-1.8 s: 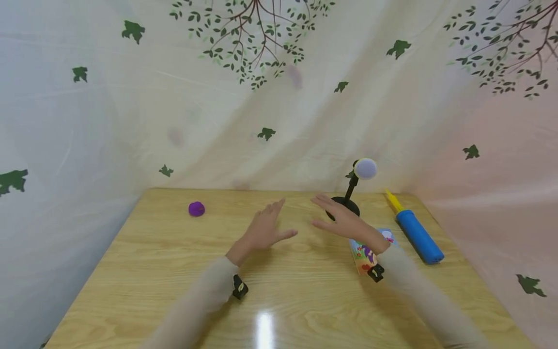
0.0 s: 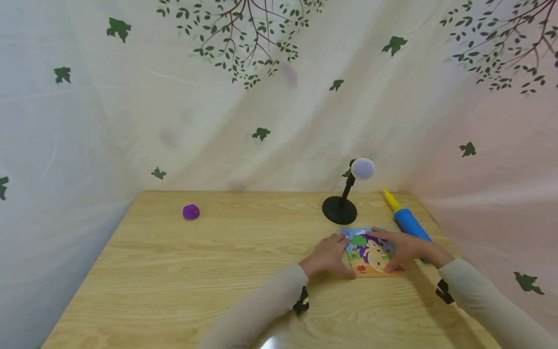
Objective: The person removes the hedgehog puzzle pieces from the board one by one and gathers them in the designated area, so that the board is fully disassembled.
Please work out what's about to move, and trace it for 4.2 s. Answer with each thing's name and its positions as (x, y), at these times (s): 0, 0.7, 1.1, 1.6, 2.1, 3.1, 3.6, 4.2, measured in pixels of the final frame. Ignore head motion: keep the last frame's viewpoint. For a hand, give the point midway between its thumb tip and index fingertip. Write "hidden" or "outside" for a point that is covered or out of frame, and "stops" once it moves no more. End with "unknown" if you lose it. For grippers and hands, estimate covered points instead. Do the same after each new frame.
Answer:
hedgehog puzzle board: (371, 252) (335, 253) (320, 250) (289, 245) (258, 238) (248, 235) stops
puzzle piece with blue sky and pink butterfly: (378, 238) (345, 239) (330, 237) (301, 232) (269, 226) (261, 223) stops
puzzle piece with purple hedgehog spikes: (366, 238) (332, 239) (318, 237) (288, 232) (257, 226) (249, 222) stops
puzzle piece with blue sky and green foliage: (353, 238) (320, 239) (306, 237) (276, 233) (246, 226) (236, 224) stops
left hand: (354, 256) (319, 257) (304, 252) (272, 247) (240, 239) (231, 237) stops

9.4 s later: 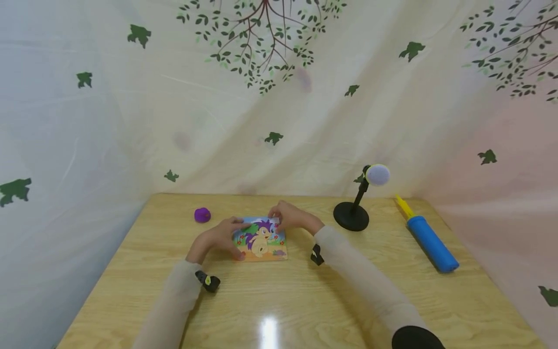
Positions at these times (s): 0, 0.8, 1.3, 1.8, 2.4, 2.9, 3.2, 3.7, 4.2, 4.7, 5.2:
puzzle piece with blue sky and pink butterfly: (274, 225) (274, 223) (290, 222) (321, 234) (334, 241) stops
right hand: (272, 226) (274, 221) (290, 221) (322, 232) (335, 241) (337, 240) (338, 241) (320, 233) (272, 226) (262, 225) (261, 228)

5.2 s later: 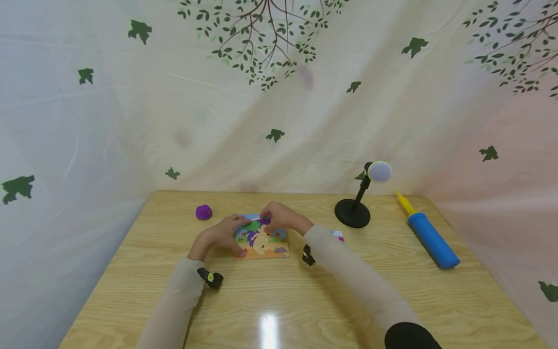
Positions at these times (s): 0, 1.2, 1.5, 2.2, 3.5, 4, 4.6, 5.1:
puzzle piece with purple hedgehog spikes: (262, 222) (261, 222) (261, 222) (261, 220) (291, 216) (315, 228) (315, 237) (313, 237)
right hand: (262, 226) (262, 224) (262, 224) (262, 223) (292, 218) (316, 228) (318, 238) (316, 239)

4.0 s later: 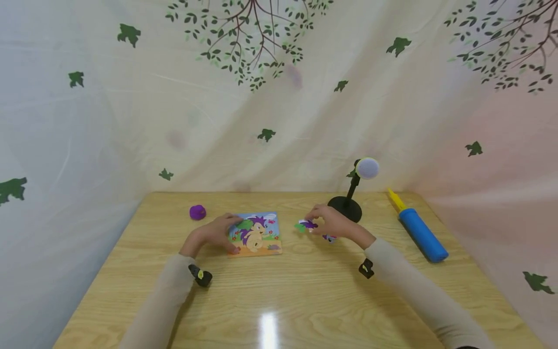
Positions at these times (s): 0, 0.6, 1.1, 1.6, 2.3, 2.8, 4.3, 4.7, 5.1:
right hand: (308, 226) (309, 235) (308, 236) (308, 237) (277, 224) (249, 223) (242, 225) stops

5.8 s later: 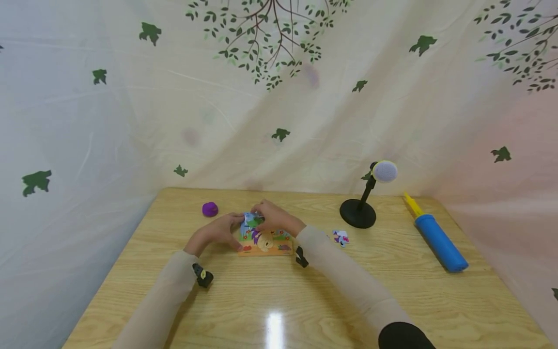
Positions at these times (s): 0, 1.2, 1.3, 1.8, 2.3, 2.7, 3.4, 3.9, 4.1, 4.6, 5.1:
puzzle piece with blue sky and green foliage: (252, 220) (260, 217) (266, 217) (291, 224) (299, 236) (300, 239) (299, 238) (299, 239) stops
right hand: (254, 221) (262, 217) (268, 217) (294, 223) (300, 237) (301, 239) (300, 240) (299, 238) (293, 233) (274, 235) (272, 239)

